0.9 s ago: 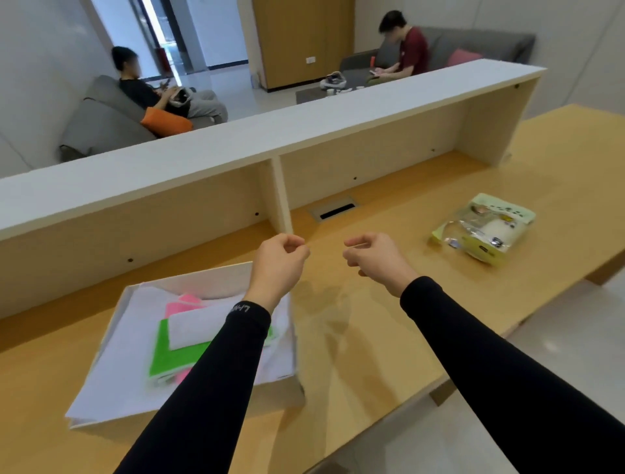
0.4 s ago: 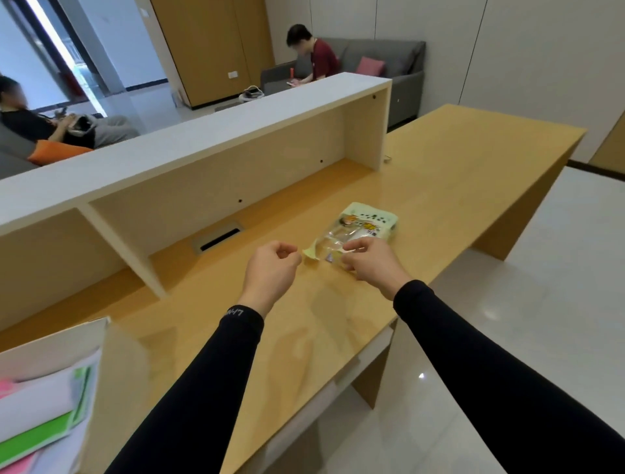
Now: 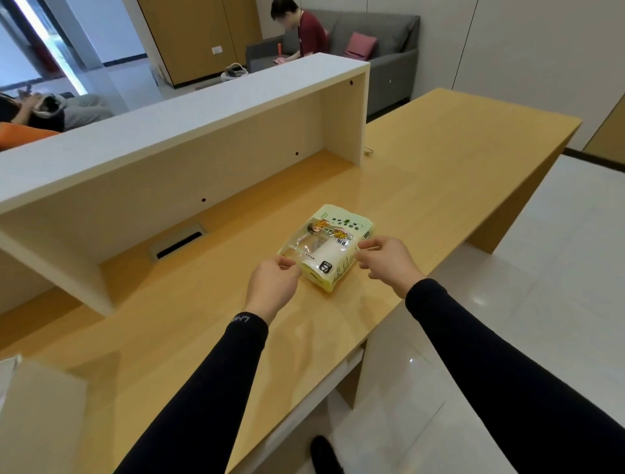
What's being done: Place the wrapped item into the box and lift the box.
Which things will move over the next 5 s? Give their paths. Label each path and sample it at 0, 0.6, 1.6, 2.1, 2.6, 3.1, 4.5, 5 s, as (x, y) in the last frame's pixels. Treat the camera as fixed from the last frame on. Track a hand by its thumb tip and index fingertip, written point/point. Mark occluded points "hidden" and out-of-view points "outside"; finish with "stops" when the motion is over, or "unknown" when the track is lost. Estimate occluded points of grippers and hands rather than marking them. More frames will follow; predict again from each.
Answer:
green plastic pack of paper cups: (327, 245) (324, 246) (122, 296) outside outside outside hidden hidden
white cardboard box with papers and cloths: (34, 420) (34, 420) (34, 420) (34, 420) (34, 420) (34, 420) outside outside
left hand: (297, 266)/(299, 267) (319, 250)/(295, 257) (52, 332)/(31, 340) outside outside outside unknown
right hand: (357, 251)/(355, 244) (352, 213)/(366, 198) (168, 265)/(185, 265) outside outside outside outside unknown

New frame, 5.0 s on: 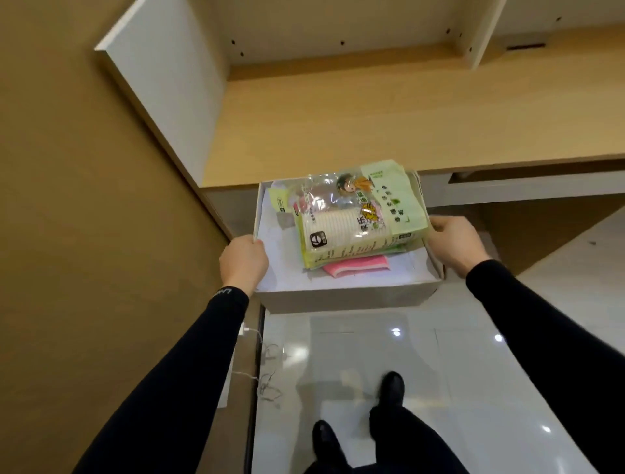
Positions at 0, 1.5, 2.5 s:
green plastic pack of paper cups: (357, 215) (322, 279) (319, 251)
white cardboard box with papers and cloths: (344, 244) (320, 288) (317, 262)
left hand: (252, 240)/(259, 257) (284, 290)/(287, 296) (286, 260)/(289, 264)
right hand: (420, 226)/(411, 226) (351, 286)/(345, 281) (341, 256)/(342, 252)

